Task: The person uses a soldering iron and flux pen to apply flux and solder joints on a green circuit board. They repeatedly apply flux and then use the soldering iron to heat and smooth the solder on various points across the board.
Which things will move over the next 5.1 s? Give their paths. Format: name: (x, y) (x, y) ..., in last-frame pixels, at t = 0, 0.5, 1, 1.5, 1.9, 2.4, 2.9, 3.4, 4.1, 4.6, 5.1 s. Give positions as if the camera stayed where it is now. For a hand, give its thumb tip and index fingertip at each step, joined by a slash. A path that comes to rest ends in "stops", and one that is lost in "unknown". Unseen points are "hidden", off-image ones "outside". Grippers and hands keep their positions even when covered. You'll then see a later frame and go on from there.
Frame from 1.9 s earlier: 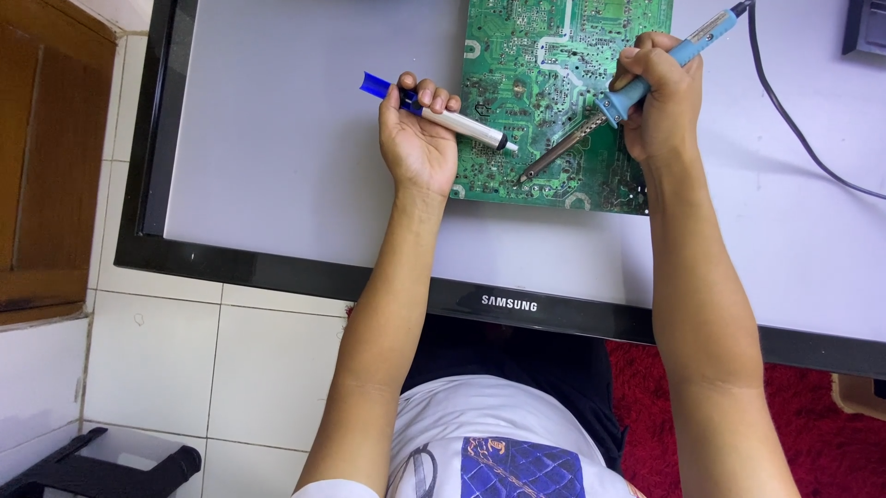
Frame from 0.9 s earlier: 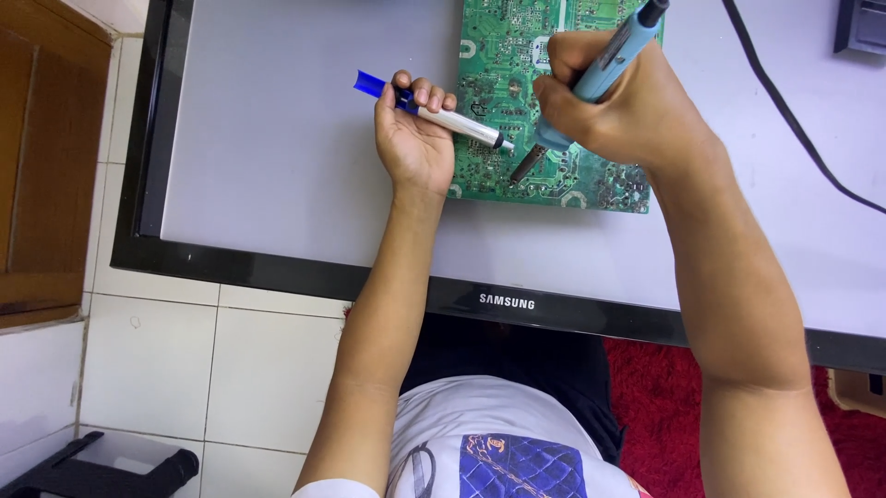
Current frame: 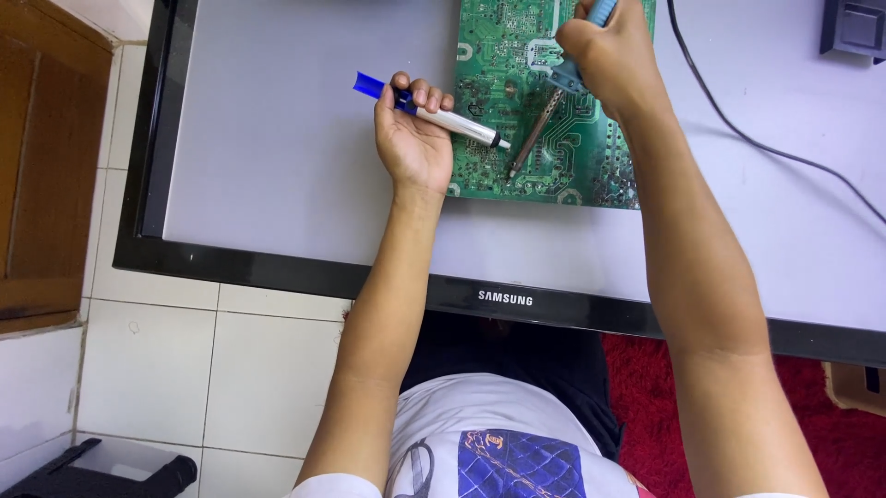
blue and silver desoldering pump: (432, 115) (430, 114) (431, 112) (429, 114) (428, 113) (391, 124) (440, 141) (438, 144) (443, 145) (458, 142) (468, 145)
light blue soldering iron: (570, 72) (554, 77) (570, 80) (543, 95) (537, 115) (546, 116) (572, 114) (570, 119) (577, 117) (625, 116) (675, 126)
left hand: (391, 88)/(402, 89) (389, 87)/(400, 90) (389, 87)/(400, 90) (389, 87)/(399, 90) (387, 85)/(398, 89) (359, 102)/(382, 108) (419, 119)/(443, 125) (419, 122)/(443, 128) (424, 123)/(449, 129) (441, 123)/(465, 128) (460, 126)/(485, 133)
right hand: (566, 43)/(593, 39) (525, 53)/outside (560, 49)/(587, 33) (520, 104)/(540, 75) (508, 149)/(521, 116) (515, 132)/(545, 105) (538, 122)/(570, 95) (539, 131)/(559, 112) (547, 123)/(574, 98) (614, 95)/(647, 84) (676, 99)/(716, 97)

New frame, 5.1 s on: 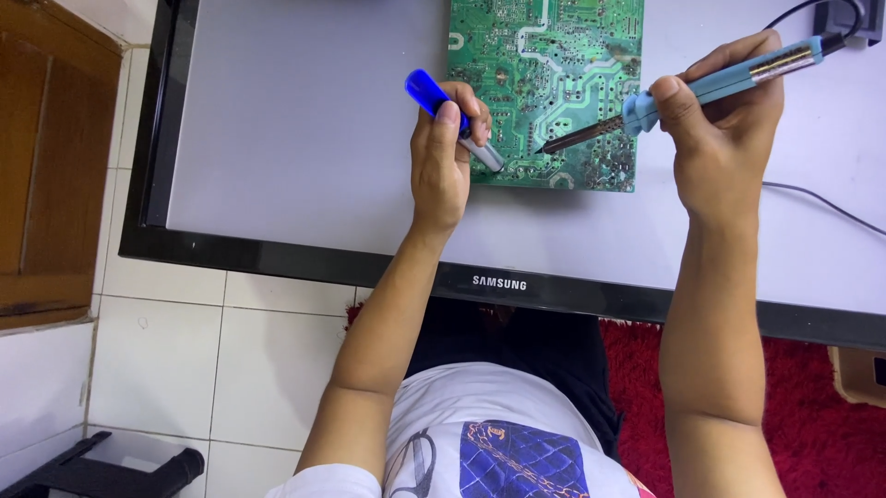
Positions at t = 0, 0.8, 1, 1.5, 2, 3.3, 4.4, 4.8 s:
blue and silver desoldering pump: (458, 126) (375, 103) (371, 110) (404, 111) (411, 96) (388, 110) (404, 103) (406, 107)
light blue soldering iron: (662, 104) (632, 114) (620, 125) (634, 137) (627, 140) (626, 139) (627, 148) (609, 155)
left hand: (450, 107)/(475, 114) (330, 81)/(374, 82) (306, 94)/(370, 102) (378, 79)/(423, 106) (418, 80)/(440, 87) (384, 92)/(404, 96) (396, 82)/(427, 116) (399, 90)/(425, 114)
right hand: (662, 76)/(701, 74) (630, 89)/(663, 88) (620, 103)/(651, 102) (643, 107)/(669, 111) (636, 117)/(660, 119) (638, 105)/(659, 118) (639, 119)/(667, 129) (600, 132)/(642, 137)

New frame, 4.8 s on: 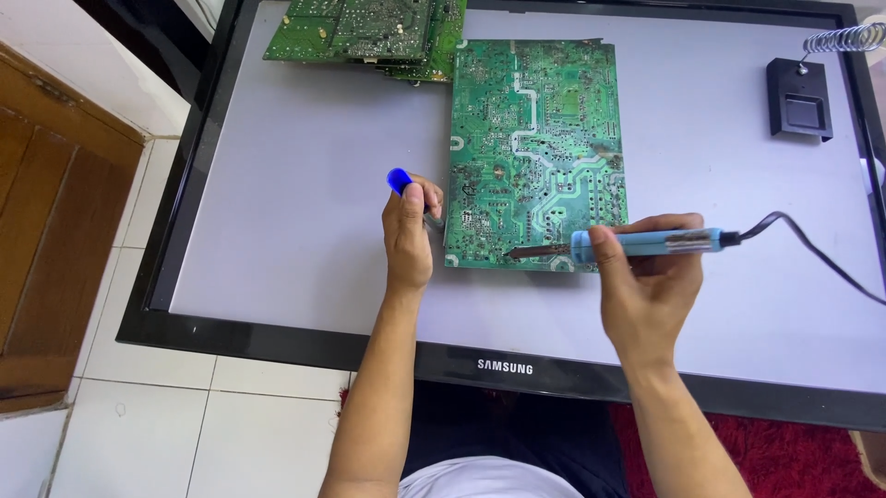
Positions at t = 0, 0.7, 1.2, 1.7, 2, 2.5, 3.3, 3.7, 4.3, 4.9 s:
blue and silver desoldering pump: (415, 202) (416, 202) (409, 206) (382, 196) (399, 199) (418, 210) (458, 219) (480, 224) (397, 199) (411, 205)
light blue soldering iron: (606, 246) (555, 247) (608, 230) (597, 218) (550, 212) (606, 217) (618, 232) (663, 251) (653, 240) (626, 233)
left hand: (410, 188)/(433, 208) (405, 185)/(429, 203) (394, 188)/(417, 197) (359, 181)/(384, 182) (376, 182)/(399, 186) (399, 193)/(420, 196) (442, 202)/(464, 206) (475, 208)/(495, 218) (415, 184)/(403, 175) (394, 184)/(430, 200)
right hand: (597, 225)/(636, 230) (522, 248)/(545, 235) (601, 203)/(632, 214) (582, 195)/(620, 199) (526, 204)/(555, 205) (599, 192)/(633, 198) (619, 206)/(647, 217) (670, 227)/(701, 240) (657, 216)/(681, 229) (615, 212)/(645, 219)

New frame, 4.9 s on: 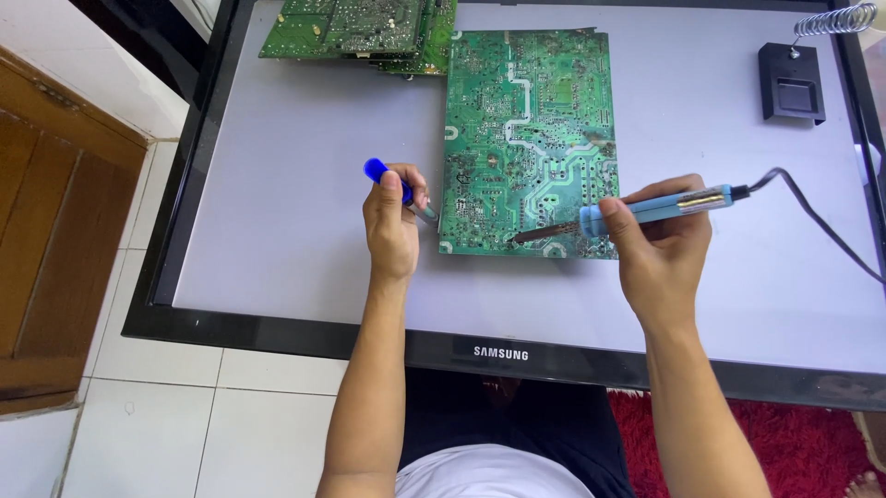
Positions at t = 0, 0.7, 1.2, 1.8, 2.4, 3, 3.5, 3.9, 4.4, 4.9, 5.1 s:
blue and silver desoldering pump: (404, 195) (403, 190) (402, 192) (402, 190) (409, 190) (456, 198) (457, 201) (455, 198) (460, 201) (449, 199) (434, 197)
light blue soldering iron: (615, 217) (569, 205) (553, 207) (567, 206) (586, 198) (591, 190) (585, 187) (576, 203) (595, 191) (599, 196) (600, 197)
left hand: (386, 174)/(422, 190) (390, 173)/(414, 182) (388, 174)/(409, 184) (386, 174)/(405, 183) (377, 169)/(401, 177) (433, 176)/(454, 185) (437, 180)/(459, 187) (431, 176)/(455, 185) (441, 181)/(462, 188) (437, 180)/(453, 171) (416, 179)/(433, 171)
right hand: (603, 196)/(633, 202) (540, 206)/(557, 193) (527, 216)/(541, 198) (542, 210)/(558, 199) (562, 192)/(589, 184) (568, 190)/(591, 180) (566, 180)/(587, 172) (547, 207)/(565, 195) (573, 188)/(597, 180) (578, 186)/(604, 180) (583, 186)/(609, 180)

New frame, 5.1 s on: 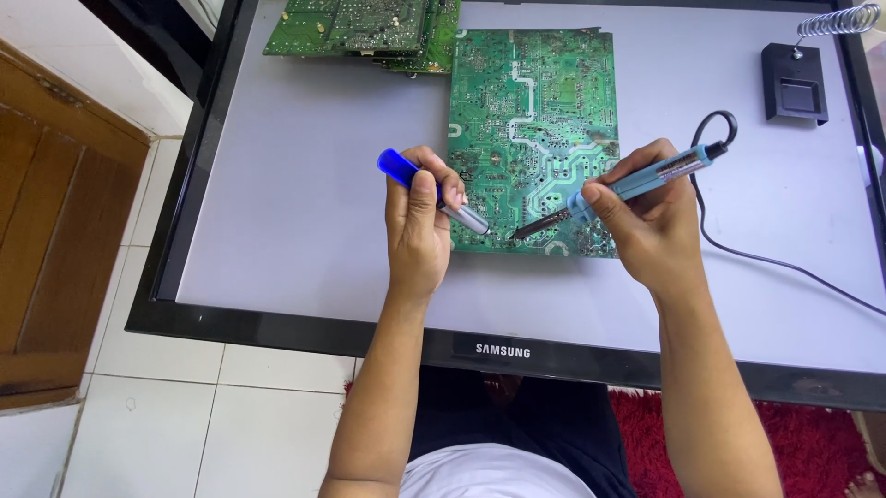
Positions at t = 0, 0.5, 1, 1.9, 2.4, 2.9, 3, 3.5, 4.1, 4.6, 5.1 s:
blue and silver desoldering pump: (438, 194) (450, 198) (437, 199) (419, 208) (390, 192) (453, 202) (460, 202) (474, 197) (372, 180) (403, 191) (409, 181)
light blue soldering iron: (602, 195) (600, 201) (599, 206) (587, 213) (564, 221) (618, 207) (636, 208) (659, 210) (631, 214) (627, 209) (606, 212)
left hand: (419, 176)/(436, 168) (439, 180)/(455, 179) (395, 184)/(449, 188) (419, 200)/(440, 217) (365, 180)/(393, 184) (435, 187)/(455, 193) (449, 192)/(466, 200) (471, 192)/(487, 195) (358, 174)/(384, 178) (384, 175)/(415, 198) (410, 172)/(428, 179)
right hand: (585, 184)/(612, 178) (582, 188)/(610, 181) (580, 195)/(609, 187) (562, 208)/(590, 200) (538, 223)/(558, 212) (603, 193)/(629, 192) (630, 194)/(656, 191) (653, 192)/(679, 192) (619, 196)/(644, 198) (615, 193)/(644, 193) (587, 211)/(609, 201)

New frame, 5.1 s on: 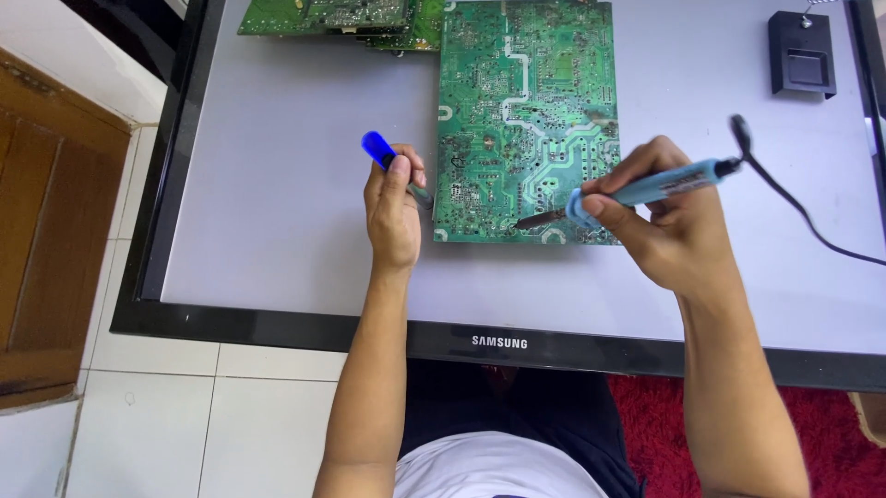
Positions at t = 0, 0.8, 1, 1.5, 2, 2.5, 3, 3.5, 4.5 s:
light blue soldering iron: (606, 201) (602, 159) (631, 173) (602, 136) (592, 125) (574, 122) (557, 123) (552, 123) (607, 145)
left hand: (398, 161)/(418, 167) (386, 159)/(404, 167) (386, 161)/(403, 170) (384, 161)/(400, 170) (383, 163)/(399, 170) (382, 164)/(397, 172) (383, 164)/(398, 171) (381, 163)/(396, 172) (370, 146)/(389, 155)
right hand: (586, 199)/(610, 189) (577, 159)/(601, 148) (631, 154)/(646, 158) (588, 111)/(612, 113) (576, 103)/(600, 97) (555, 99)/(580, 96) (537, 108)/(560, 103) (532, 107)/(554, 106) (596, 120)/(615, 120)

